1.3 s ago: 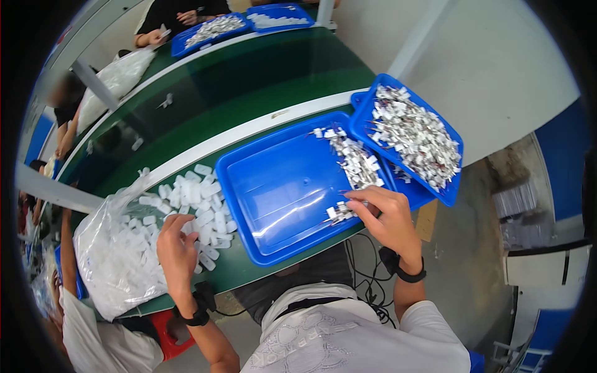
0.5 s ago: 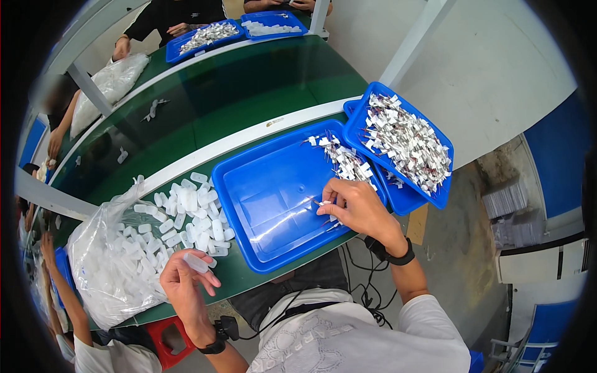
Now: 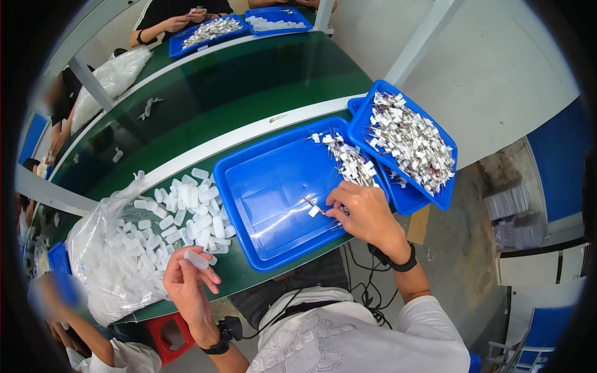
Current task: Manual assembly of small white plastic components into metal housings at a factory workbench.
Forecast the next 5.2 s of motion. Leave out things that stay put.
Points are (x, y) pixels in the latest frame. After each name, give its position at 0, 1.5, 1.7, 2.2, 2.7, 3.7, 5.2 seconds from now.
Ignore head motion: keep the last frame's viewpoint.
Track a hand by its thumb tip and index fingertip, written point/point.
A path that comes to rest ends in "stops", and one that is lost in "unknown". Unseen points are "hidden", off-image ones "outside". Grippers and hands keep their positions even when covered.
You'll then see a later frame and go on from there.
translucent white plastic housing: (197, 260) (224, 277) (215, 277) (226, 270) (229, 268) (235, 270) (247, 275)
small white wired component: (336, 211) (270, 264) (269, 263) (264, 262) (255, 268) (253, 273) (254, 276)
left hand: (179, 255)/(197, 249) (256, 276)/(233, 258) (249, 275)/(226, 252) (238, 270)/(233, 251) (238, 270)/(234, 250) (253, 274)/(245, 251) (261, 278)/(251, 270)
right hand: (331, 211)/(333, 202) (288, 260)/(283, 252) (283, 265)/(279, 256) (279, 263)/(276, 253) (286, 264)/(273, 260) (274, 271)/(261, 262) (281, 275)/(272, 271)

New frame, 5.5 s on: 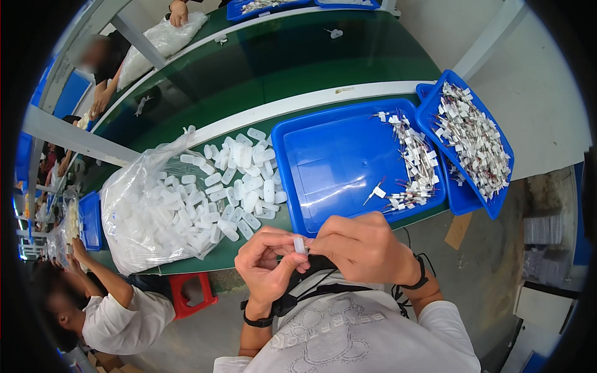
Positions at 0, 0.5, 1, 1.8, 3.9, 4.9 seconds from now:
translucent white plastic housing: (299, 245) (187, 107) (187, 107) (187, 107) (187, 107) hidden
small white wired component: (306, 248) (190, 102) (190, 102) (190, 102) (190, 102) hidden
small white wired component: (379, 191) (379, 191) (379, 193) (365, 237) (314, 241) (309, 247)
left hand: (304, 250)/(295, 239) (227, 176)/(218, 164) (253, 197)/(249, 183) (278, 232)/(271, 209) (289, 244)/(282, 217) (287, 235)/(283, 206)
right hand: (325, 250)/(319, 244) (387, 212)/(392, 198) (384, 193)/(380, 188) (363, 231)/(361, 226) (328, 240)/(330, 235) (331, 249)/(320, 243)

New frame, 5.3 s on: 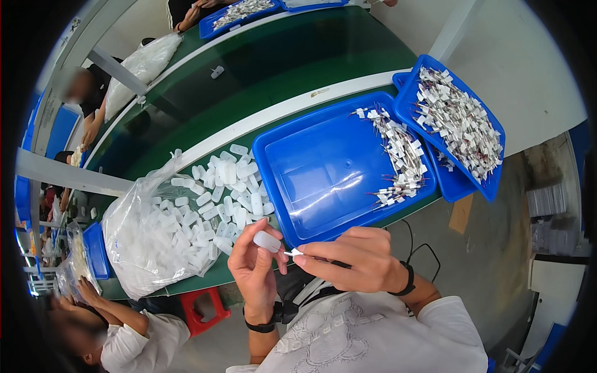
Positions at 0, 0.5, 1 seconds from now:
translucent white plastic housing: (267, 242) (269, 242) (279, 245)
left hand: (264, 248)/(261, 219) (264, 248)/(262, 218) (279, 252)/(271, 223)
right hand: (317, 260)/(302, 260) (319, 250)/(308, 247) (318, 251)/(308, 248)

